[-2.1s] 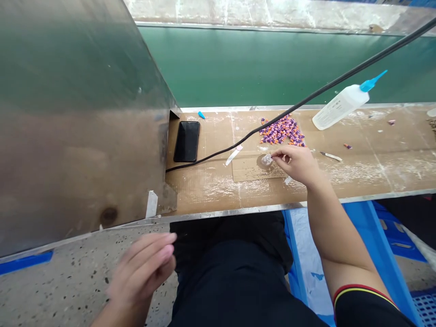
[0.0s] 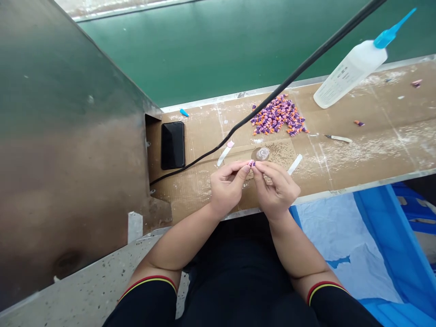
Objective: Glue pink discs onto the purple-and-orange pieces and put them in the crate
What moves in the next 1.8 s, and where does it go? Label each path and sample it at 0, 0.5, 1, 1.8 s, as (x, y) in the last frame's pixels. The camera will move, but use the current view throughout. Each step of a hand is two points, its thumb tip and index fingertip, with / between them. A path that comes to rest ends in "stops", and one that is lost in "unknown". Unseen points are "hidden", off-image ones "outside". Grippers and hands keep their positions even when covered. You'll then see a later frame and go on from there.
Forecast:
purple-and-orange piece: (253, 164) (255, 164) (261, 164) (279, 189)
pink disc: (250, 163) (252, 163) (258, 163) (277, 189)
right hand: (255, 168)/(251, 165) (256, 169)/(253, 165) (264, 167)/(261, 166) (277, 191)/(273, 187)

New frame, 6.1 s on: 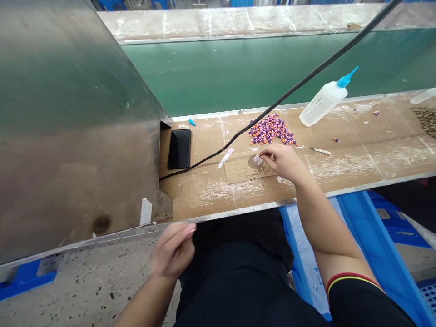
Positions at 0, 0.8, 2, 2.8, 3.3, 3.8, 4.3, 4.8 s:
purple-and-orange piece: (260, 156) (287, 154) (258, 167) (251, 165) (250, 166) (252, 166) (274, 169) (272, 185)
pink disc: hidden (251, 164) (251, 164) (248, 165) (249, 166) (250, 164) (272, 168) (271, 185)
left hand: (189, 224)/(188, 225) (254, 164)/(251, 162) (252, 165)/(250, 164) (249, 165)/(247, 165) (251, 166)/(249, 166) (250, 169)/(251, 165) (248, 167)/(249, 163) (248, 165)/(248, 167)
right hand: (262, 157)/(259, 159) (288, 158)/(286, 154) (260, 168)/(257, 167) (252, 168)/(248, 167) (251, 170)/(248, 167) (253, 169)/(251, 165) (274, 172)/(270, 170) (276, 185)/(269, 180)

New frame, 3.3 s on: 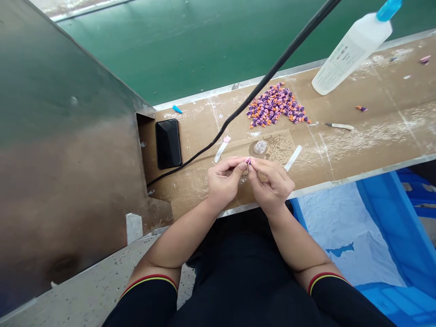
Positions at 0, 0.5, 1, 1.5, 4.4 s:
purple-and-orange piece: (249, 162) (251, 160) (280, 160) (279, 176) hidden
pink disc: (247, 161) (249, 159) (277, 159) (277, 176) hidden
right hand: (251, 165)/(246, 164) (252, 164)/(249, 161) (280, 163)/(275, 162) (283, 176)/(274, 171) (339, 180)/(332, 178)

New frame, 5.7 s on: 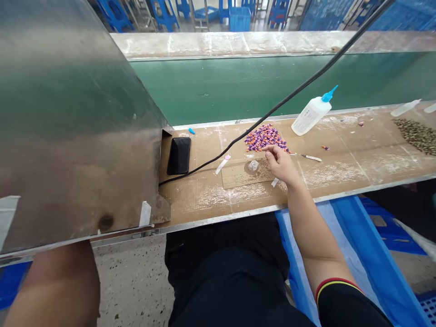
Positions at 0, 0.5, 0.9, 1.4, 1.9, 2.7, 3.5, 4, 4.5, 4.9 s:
purple-and-orange piece: hidden (255, 162) (257, 161) (277, 159) (279, 164) (263, 141) (235, 157) stops
right hand: (266, 153)/(261, 152) (258, 162)/(254, 164) (260, 163)/(256, 164) (277, 163)/(275, 160) (281, 165)/(278, 163) (265, 144)/(263, 142) (238, 160)/(234, 158) stops

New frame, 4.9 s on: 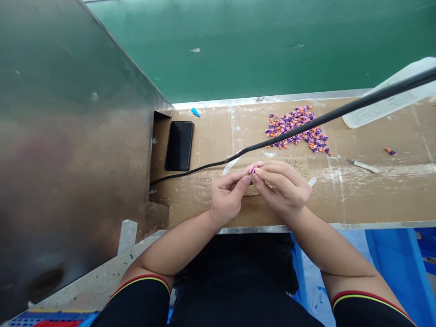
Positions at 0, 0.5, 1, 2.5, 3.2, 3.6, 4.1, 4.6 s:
purple-and-orange piece: (253, 170) (282, 207) (280, 213) hidden hidden hidden hidden hidden
pink disc: (251, 169) (267, 195) (278, 213) hidden hidden hidden hidden hidden
left hand: (252, 177)/(251, 170) (255, 182)/(255, 167) (256, 184)/(253, 169) (257, 178)/(255, 171) (268, 194)/(266, 184) (268, 196)/(267, 186) (271, 205)/(272, 196) (324, 276)/(318, 263)
right hand: (253, 175)/(249, 176) (287, 203)/(278, 205) (281, 214)/(280, 207) (313, 201)/(313, 202) (312, 258)/(326, 254) (316, 258)/(330, 255) (321, 261)/(336, 256) (322, 261)/(333, 255)

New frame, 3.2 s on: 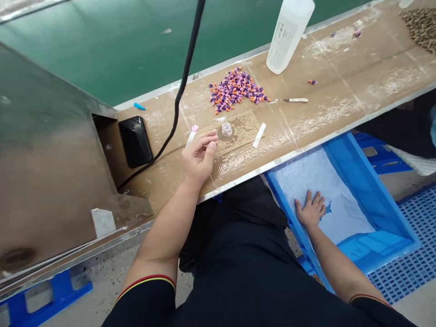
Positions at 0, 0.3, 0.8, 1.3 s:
left hand: (215, 141)/(218, 139) (216, 143)/(219, 141) (223, 151)/(225, 146) (296, 197)/(291, 192)

